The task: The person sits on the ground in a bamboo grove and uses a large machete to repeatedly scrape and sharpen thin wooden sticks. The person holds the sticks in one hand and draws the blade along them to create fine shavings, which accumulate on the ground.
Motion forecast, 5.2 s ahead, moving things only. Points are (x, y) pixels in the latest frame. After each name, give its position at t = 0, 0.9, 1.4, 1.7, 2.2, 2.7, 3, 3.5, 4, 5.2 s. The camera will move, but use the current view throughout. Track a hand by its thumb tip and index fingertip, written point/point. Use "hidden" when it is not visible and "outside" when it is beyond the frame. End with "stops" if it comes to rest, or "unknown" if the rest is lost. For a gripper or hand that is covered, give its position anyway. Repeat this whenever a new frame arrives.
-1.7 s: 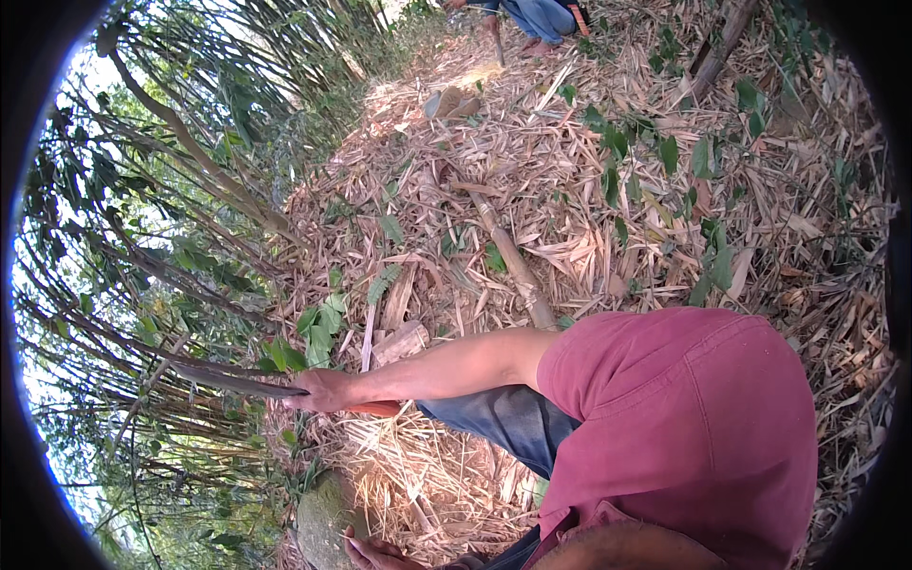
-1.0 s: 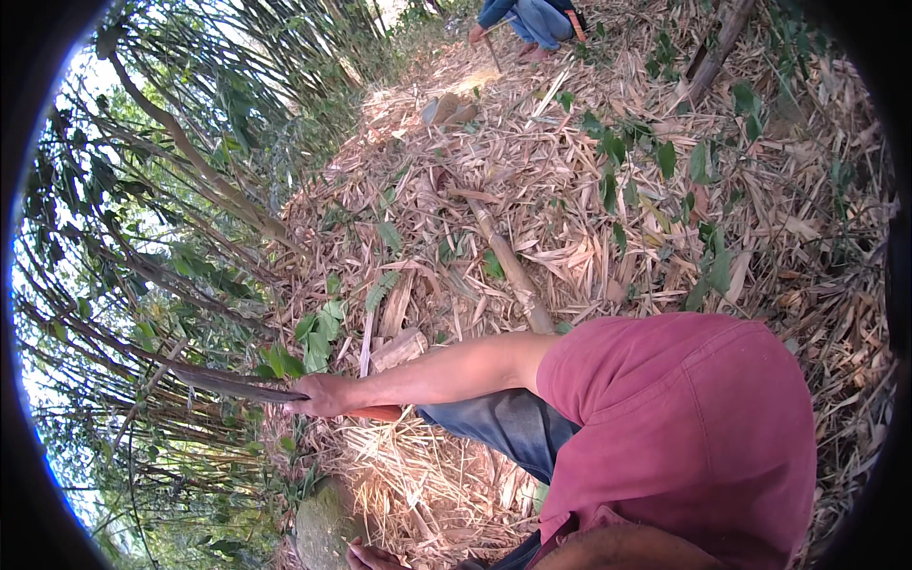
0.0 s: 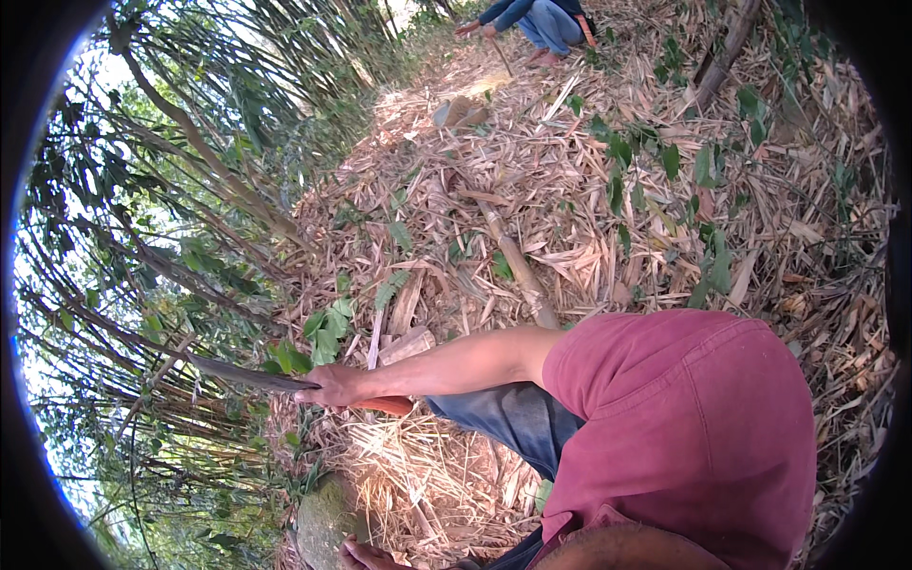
machete with orange handle: (292, 385) (294, 383) (305, 412) (330, 473) (350, 497) (355, 505) (359, 505) (362, 507) (370, 514) (373, 519)
left hand: (351, 543)/(352, 538) (354, 539)/(354, 537) (351, 533)/(354, 529) (350, 529)/(353, 526) (362, 528)/(363, 525) (356, 533)/(358, 531) (360, 534)/(363, 532) (364, 537)/(365, 534) stops
right hand: (296, 400)/(322, 403) (296, 398)/(323, 402) (311, 426)/(329, 419) (347, 474)/(343, 464) (362, 496)/(359, 485) (369, 502)/(363, 492) (371, 502)/(365, 492) (374, 502)/(368, 492) (381, 506)/(371, 497) (384, 509)/(374, 502)

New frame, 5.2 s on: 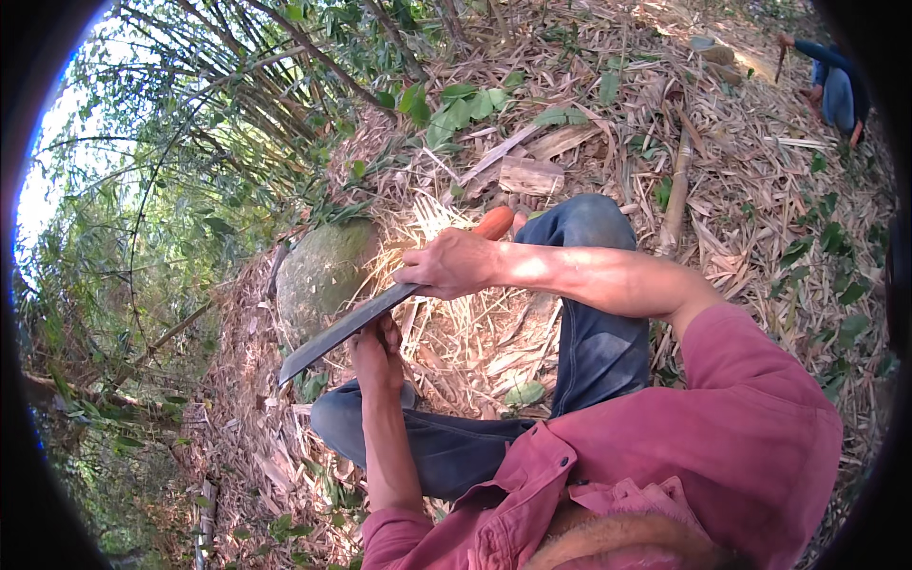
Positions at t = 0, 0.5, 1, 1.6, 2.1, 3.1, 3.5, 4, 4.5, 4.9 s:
machete with orange handle: (393, 295) (416, 125) (663, 68) (662, 19) (644, 6) (490, 205) (498, 202) (486, 129) (427, 155) (367, 187)
left hand: (371, 308)/(373, 301) (362, 307)/(372, 305) (343, 303)/(353, 302) (338, 271)/(343, 278) (356, 263)/(361, 270) (371, 281)/(373, 287) (371, 282)/(374, 287) (356, 286)/(360, 281) (336, 259)/(348, 262) (325, 245)/(338, 247)
right hand: (413, 293)/(409, 278) (425, 144)/(440, 145) (671, 75)/(680, 84) (676, 33)/(698, 43) outside (491, 216)/(492, 207) (491, 218)/(500, 205) (492, 146)/(499, 137) outside (383, 189)/(381, 174)

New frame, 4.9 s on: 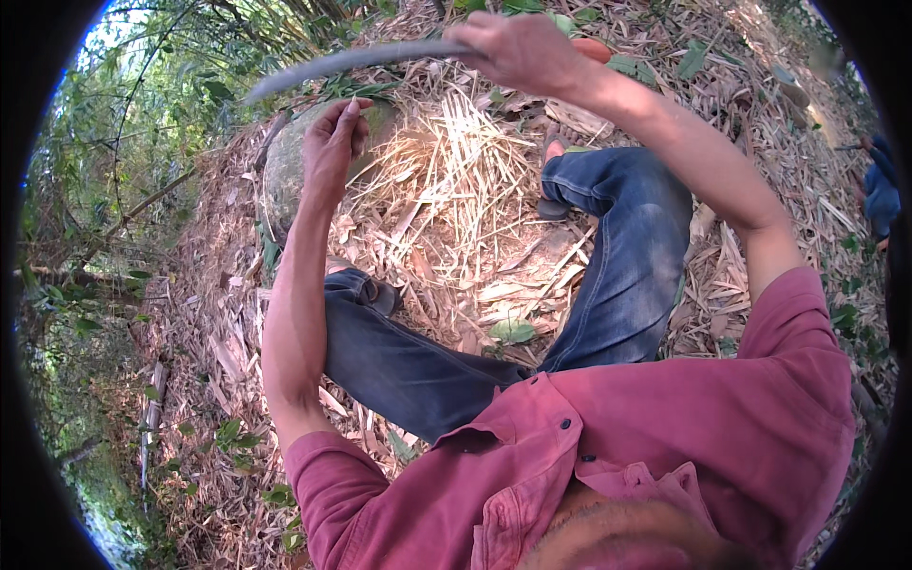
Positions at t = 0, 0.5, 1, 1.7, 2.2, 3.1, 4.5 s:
machete with orange handle: (435, 50) (426, 85) (429, 78) (421, 76) (422, 84) (501, 36) (434, 72)
left hand: (354, 105)/(369, 112) (379, 93)/(393, 101) (382, 92)/(394, 95) (385, 87)/(397, 86) (394, 91)/(401, 89) (383, 90)/(398, 96) (327, 82)/(329, 82)
right hand: (455, 58)/(456, 41) (453, 87)/(444, 68) (460, 83)/(458, 64) (449, 84)/(443, 63) (449, 90)/(445, 70) (503, 43)/(506, 32) (432, 111)/(451, 119)

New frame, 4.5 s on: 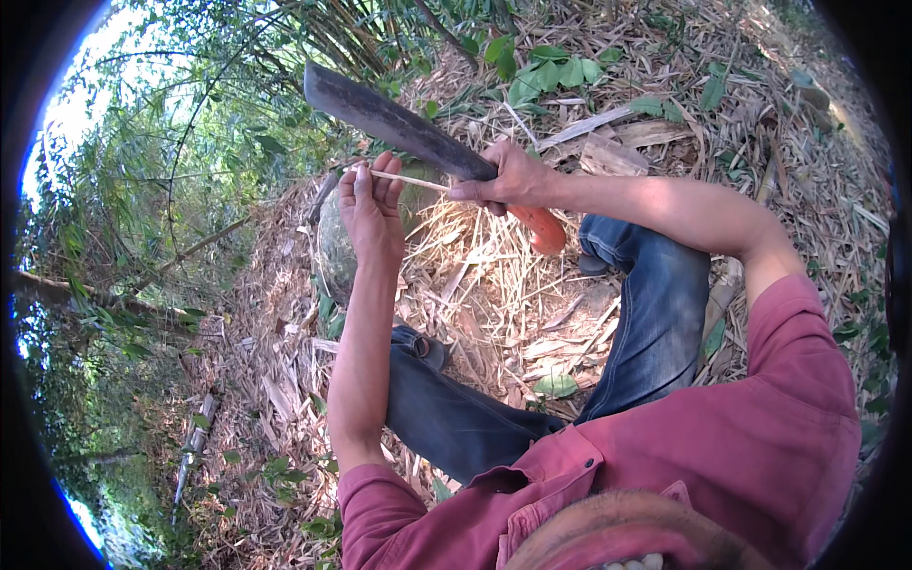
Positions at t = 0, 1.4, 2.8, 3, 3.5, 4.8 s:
machete with orange handle: (453, 157) (472, 136) (496, 140) (492, 137) (480, 144) (457, 156)
thin bamboo stick: (399, 177) (429, 175) (456, 177) (455, 174) (453, 169) (430, 159)
left hand: (360, 169)/(362, 168) (428, 189)/(444, 186) (454, 189)/(470, 190) (454, 184)/(471, 184) (453, 179)/(470, 176) (429, 165)/(441, 172)
right hand: (455, 196)/(474, 199) (463, 149)/(474, 160) (472, 145)/(476, 149) (472, 143)/(479, 149) (465, 156)/(471, 166) (440, 163)/(443, 170)

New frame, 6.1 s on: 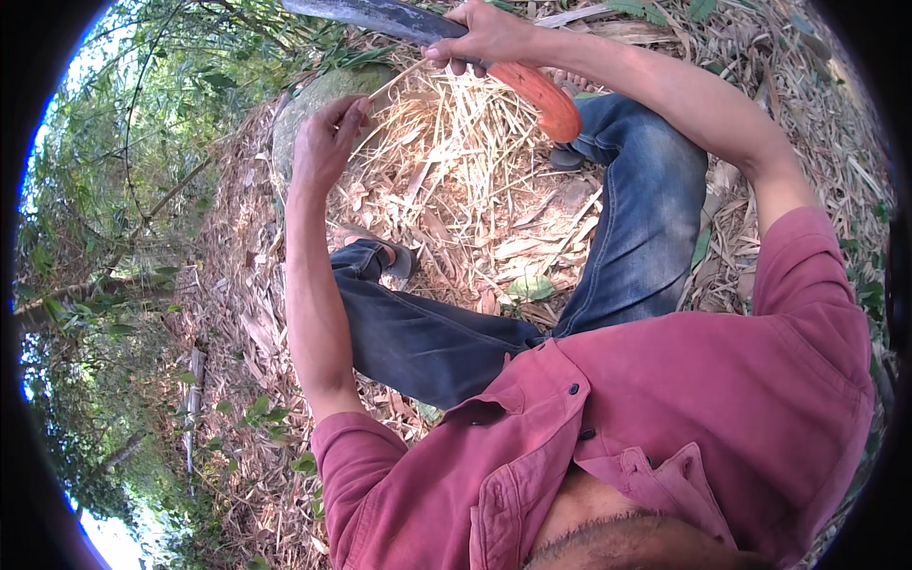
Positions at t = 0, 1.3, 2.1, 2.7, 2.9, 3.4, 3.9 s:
machete with orange handle: (445, 33) (402, 67) (399, 35) (417, 9) (403, 48) (400, 61) (404, 57)
thin bamboo stick: (395, 81) (360, 58) (352, 63) (356, 62) (368, 41) (363, 51) (366, 50)
left hand: (363, 102)/(365, 100) (363, 77)/(379, 83) (355, 72)/(373, 82) (358, 82)/(379, 76) (369, 71)/(384, 69) (366, 76)/(383, 83) (369, 77)/(388, 83)
right hand: (430, 46)/(436, 54) (430, 56)/(403, 47) (419, 22)/(408, 21) (442, 15)/(438, 7) (427, 41)/(410, 30) (425, 49)/(408, 40) (430, 42)/(414, 34)

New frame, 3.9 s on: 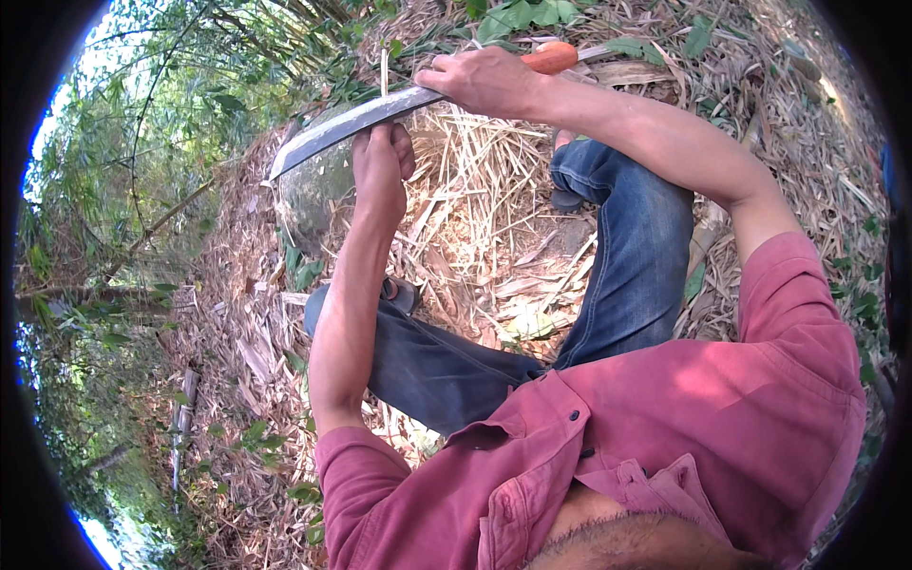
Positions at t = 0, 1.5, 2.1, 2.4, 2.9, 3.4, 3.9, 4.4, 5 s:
machete with orange handle: (419, 97) (409, 100) (406, 80) (400, 92) (407, 90) (415, 63) (409, 98) (426, 76) (414, 79)
thin bamboo stick: (385, 88) (369, 91) (363, 106) (362, 94) (368, 91) (369, 100) (378, 90) (360, 110) (347, 106)
left hand: (386, 115)/(404, 123) (369, 123)/(381, 127) (363, 120)/(379, 121) (366, 124)/(379, 124) (369, 125)/(384, 125) (372, 122)/(387, 124) (380, 125)/(394, 127) (363, 116)/(379, 108) (363, 110)/(357, 111)
right hand: (444, 84)/(429, 75) (435, 89)/(421, 81) (435, 70)/(419, 65) (428, 79)/(415, 74) (440, 73)/(423, 69) (434, 60)/(426, 54) (437, 73)/(420, 65) (429, 85)/(422, 77) (401, 109)/(398, 110)

